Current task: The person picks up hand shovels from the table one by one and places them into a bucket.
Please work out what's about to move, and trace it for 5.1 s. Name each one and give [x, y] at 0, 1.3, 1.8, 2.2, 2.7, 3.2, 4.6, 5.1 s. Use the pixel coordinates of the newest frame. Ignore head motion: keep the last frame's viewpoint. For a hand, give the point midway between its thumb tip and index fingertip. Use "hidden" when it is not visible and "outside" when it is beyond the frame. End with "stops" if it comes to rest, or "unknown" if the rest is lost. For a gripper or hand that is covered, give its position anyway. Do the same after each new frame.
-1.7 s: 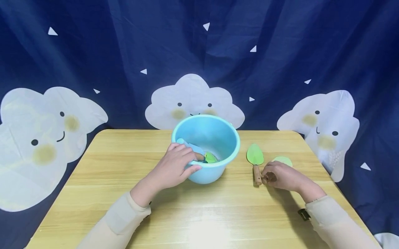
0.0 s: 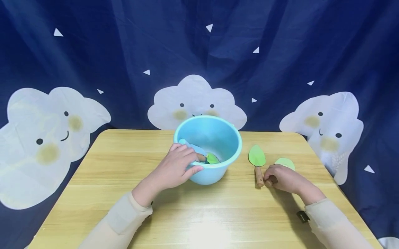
light green hand shovel with wooden handle: [280, 170] [274, 170] [274, 168] [275, 167] [275, 167] [276, 167] [274, 161] [276, 153]
right hand: [268, 182] [265, 175] [266, 171] [269, 168] [271, 164] [274, 162] [276, 152] [278, 144]

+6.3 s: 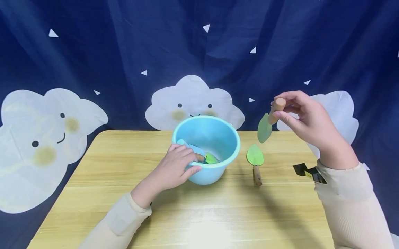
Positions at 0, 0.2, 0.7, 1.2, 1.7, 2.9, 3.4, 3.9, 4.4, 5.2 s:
light green hand shovel with wooden handle: [271, 120] [268, 116] [258, 114] [248, 116] [238, 123] [224, 141] [221, 143] [217, 144] [215, 145] [214, 147]
right hand: [276, 109] [274, 105] [263, 101] [252, 106] [240, 115] [223, 134] [218, 137] [214, 137] [212, 140] [211, 145]

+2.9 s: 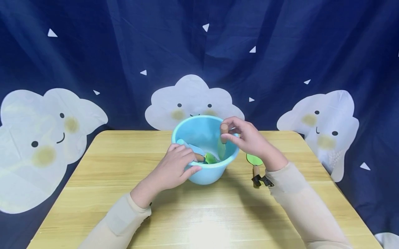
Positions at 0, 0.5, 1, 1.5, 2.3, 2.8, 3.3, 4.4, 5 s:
light green hand shovel with wooden handle: [223, 141] [220, 143] [216, 144] [214, 145] [214, 147] [214, 148] [214, 150] [214, 154] [212, 158]
right hand: [222, 134] [218, 136] [213, 137] [212, 140] [211, 145] [211, 147] [212, 148] [212, 156] [210, 162]

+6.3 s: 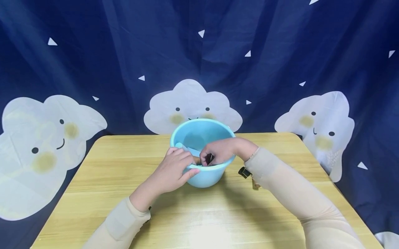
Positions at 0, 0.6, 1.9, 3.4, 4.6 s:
right hand: [207, 167] [207, 167] [207, 159] [244, 152] [253, 177]

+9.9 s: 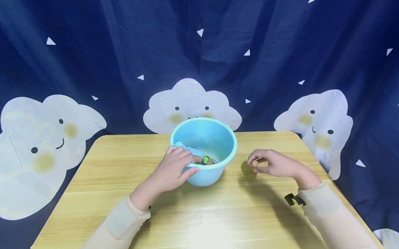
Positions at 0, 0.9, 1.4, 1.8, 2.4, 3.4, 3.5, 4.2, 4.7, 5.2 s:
green leaf-shaped hand shovel with wooden handle: [252, 164] [251, 165] [250, 165] [250, 166] [250, 166] [250, 163] [250, 162] [256, 145] [259, 135] [259, 125]
right hand: [251, 168] [251, 166] [251, 164] [251, 162] [252, 159] [254, 152] [254, 150] [263, 131] [268, 118] [269, 105]

